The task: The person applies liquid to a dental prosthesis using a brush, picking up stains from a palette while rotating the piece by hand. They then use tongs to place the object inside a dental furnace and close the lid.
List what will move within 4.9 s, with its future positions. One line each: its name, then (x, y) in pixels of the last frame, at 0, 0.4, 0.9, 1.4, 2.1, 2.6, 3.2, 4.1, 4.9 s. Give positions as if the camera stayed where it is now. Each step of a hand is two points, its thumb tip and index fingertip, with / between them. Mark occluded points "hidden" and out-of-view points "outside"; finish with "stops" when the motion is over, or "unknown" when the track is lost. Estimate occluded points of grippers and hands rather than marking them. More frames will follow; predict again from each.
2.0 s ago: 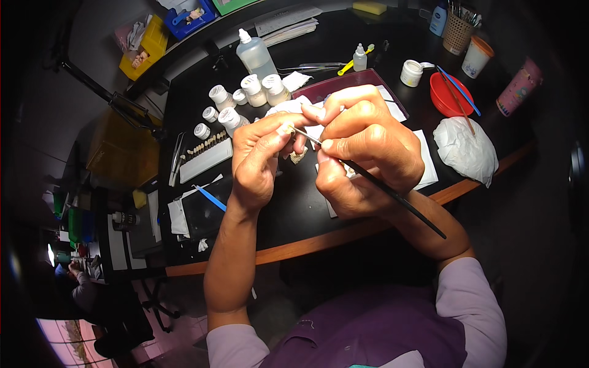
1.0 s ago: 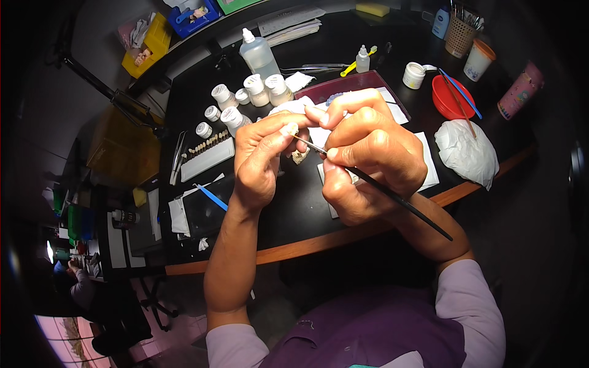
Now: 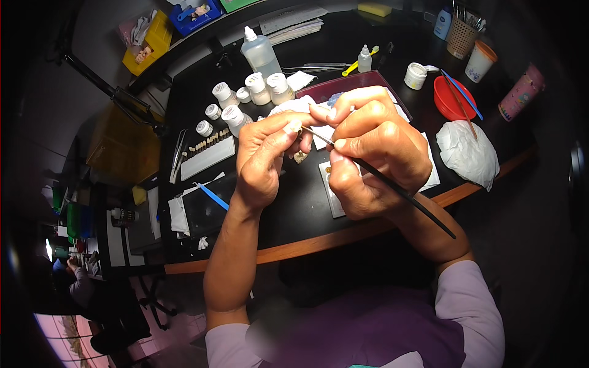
thin black paintbrush: (384, 178) (383, 179) (419, 146) (403, 146) (390, 181) (390, 184) (392, 185) (369, 200) (438, 193)
metal tweezers holding a dental crown: (296, 129) (297, 129) (304, 127) (307, 131) (315, 144) (315, 144) (314, 143) (313, 140) (300, 119)
left hand: (288, 132)/(319, 117) (290, 131)/(322, 118) (297, 134)/(311, 114) (300, 134)/(316, 119) (308, 145)/(321, 129) (306, 147)/(318, 128) (308, 146)/(321, 128) (305, 142)/(317, 126) (290, 122)/(303, 109)
right hand: (338, 151)/(345, 151) (341, 151)/(344, 149) (383, 130)/(383, 123) (361, 139)/(351, 132) (352, 166)/(363, 165) (349, 167)/(359, 165) (349, 165)/(359, 165) (332, 179)/(335, 179) (410, 178)/(414, 175)

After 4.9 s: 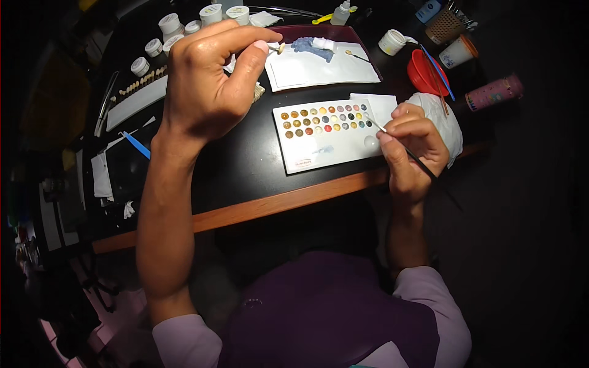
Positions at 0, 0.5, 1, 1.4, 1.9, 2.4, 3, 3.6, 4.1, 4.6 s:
thin black paintbrush: (415, 159) (390, 178) (431, 162) (403, 171) (399, 166) (397, 164) (395, 164) (408, 130) hidden hidden
metal tweezers holding a dental crown: (268, 47) (291, 51) (291, 53) (286, 55) (294, 58) (292, 59) (296, 58) (306, 68) hidden hidden
left hand: (255, 46)/(273, 37) (278, 48)/(289, 40) (276, 51)/(290, 44) (270, 53)/(286, 47) (280, 54)/(292, 48) (288, 54)/(300, 46) (277, 56)/(292, 47) (302, 71)/(329, 64) (353, 55)/(358, 62) (335, 45)/(345, 36)
right hand: (383, 137)/(390, 135) (348, 160)/(355, 160) (404, 146)/(408, 140) (361, 160)/(363, 153) (358, 161)/(360, 157) (356, 159)/(358, 154) (355, 161)/(356, 154) (371, 119)/(383, 101) (397, 90)/(406, 91) (389, 66)/(389, 68)

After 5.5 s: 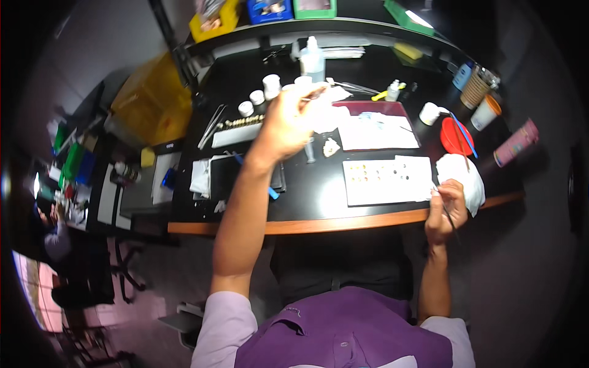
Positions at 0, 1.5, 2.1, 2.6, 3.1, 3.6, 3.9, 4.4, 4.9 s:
thin black paintbrush: (447, 214) (449, 216) (447, 214) (443, 215) (447, 219) (442, 220) (440, 222) (438, 222) (427, 208)
metal tweezers holding a dental crown: (313, 95) (316, 173) (243, 168) (300, 190) (343, 171) (342, 180) (339, 184) (339, 195) (339, 198)
left hand: (320, 103)/(326, 89) (320, 176)/(323, 162) (245, 175)/(242, 164) (307, 183)/(305, 170) (346, 166)/(342, 151) (347, 172)/(340, 159) (342, 175)/(333, 163) (340, 186)/(332, 175) (341, 188)/(332, 176)
right hand: (436, 194)/(439, 190) (440, 198)/(443, 194) (435, 196)/(437, 193) (430, 197)/(433, 193) (434, 200)/(436, 198) (428, 201)/(431, 198) (426, 203)/(429, 200) (424, 202)/(427, 199) (422, 190)/(422, 184)

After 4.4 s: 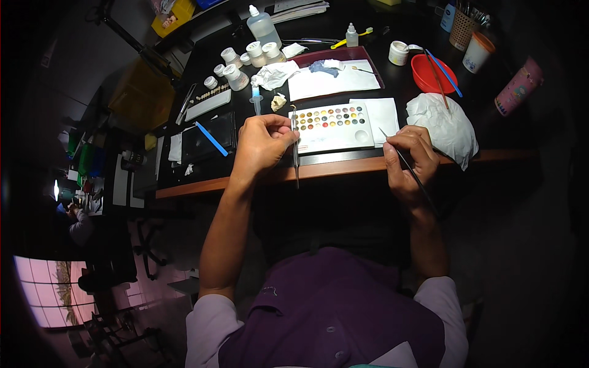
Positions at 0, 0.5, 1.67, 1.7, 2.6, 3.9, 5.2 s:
thin black paintbrush: (410, 169) (396, 152) (332, 128) (332, 128) hidden hidden hidden
left hand: (295, 135)/(289, 126) (297, 137)/(288, 127) (231, 192)/(227, 183) (223, 199)/(219, 191) (181, 160)/(163, 153) outside outside
right hand: (388, 144)/(391, 141) (389, 131)/(385, 123) (343, 111)/(334, 106) (344, 109)/(331, 102) (271, 178)/(259, 174) (131, 355)/(132, 357) (109, 348)/(109, 347)

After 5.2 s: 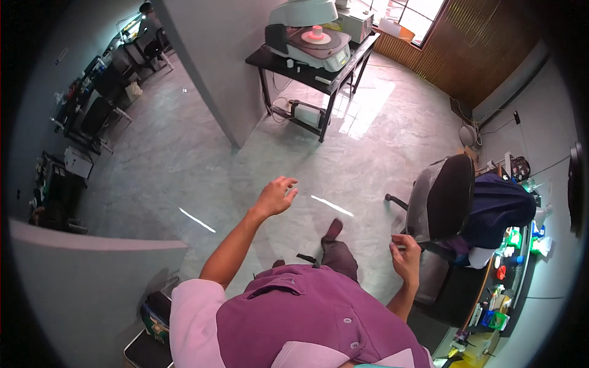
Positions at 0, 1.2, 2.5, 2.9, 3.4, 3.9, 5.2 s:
long black tongs: hidden (354, 82) (360, 82) (387, 75) (390, 65) (386, 63) (349, 41)
left hand: (295, 192)/(294, 183) (304, 147)/(301, 150) (366, 144)/(359, 148) (376, 98)/(374, 103) (401, 71)/(385, 72) (400, 61)/(379, 57) (364, 96)/(362, 97)
right hand: (392, 244)/(393, 236) (358, 89)/(357, 89) (364, 80)/(366, 80) (397, 72)/(397, 73) (410, 66)/(409, 66) (406, 68)/(397, 69) (363, 49)/(364, 43)

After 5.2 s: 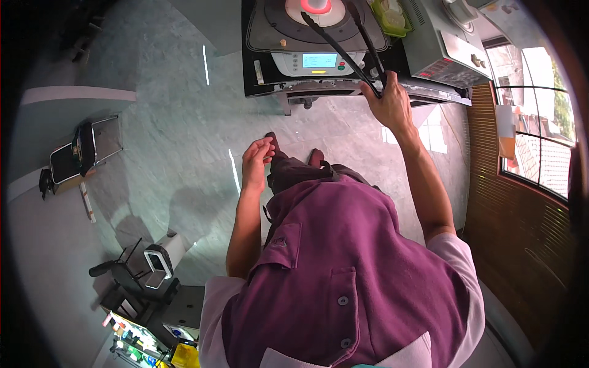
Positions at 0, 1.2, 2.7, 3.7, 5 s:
long black tongs: (357, 52) (354, 45) (344, 26) stops
left hand: (267, 143)/(272, 139) (301, 132)/(306, 127) (264, 148)/(268, 145) stops
right hand: (362, 85)/(386, 80) (358, 72)/(381, 69) (352, 53)/(367, 53) stops

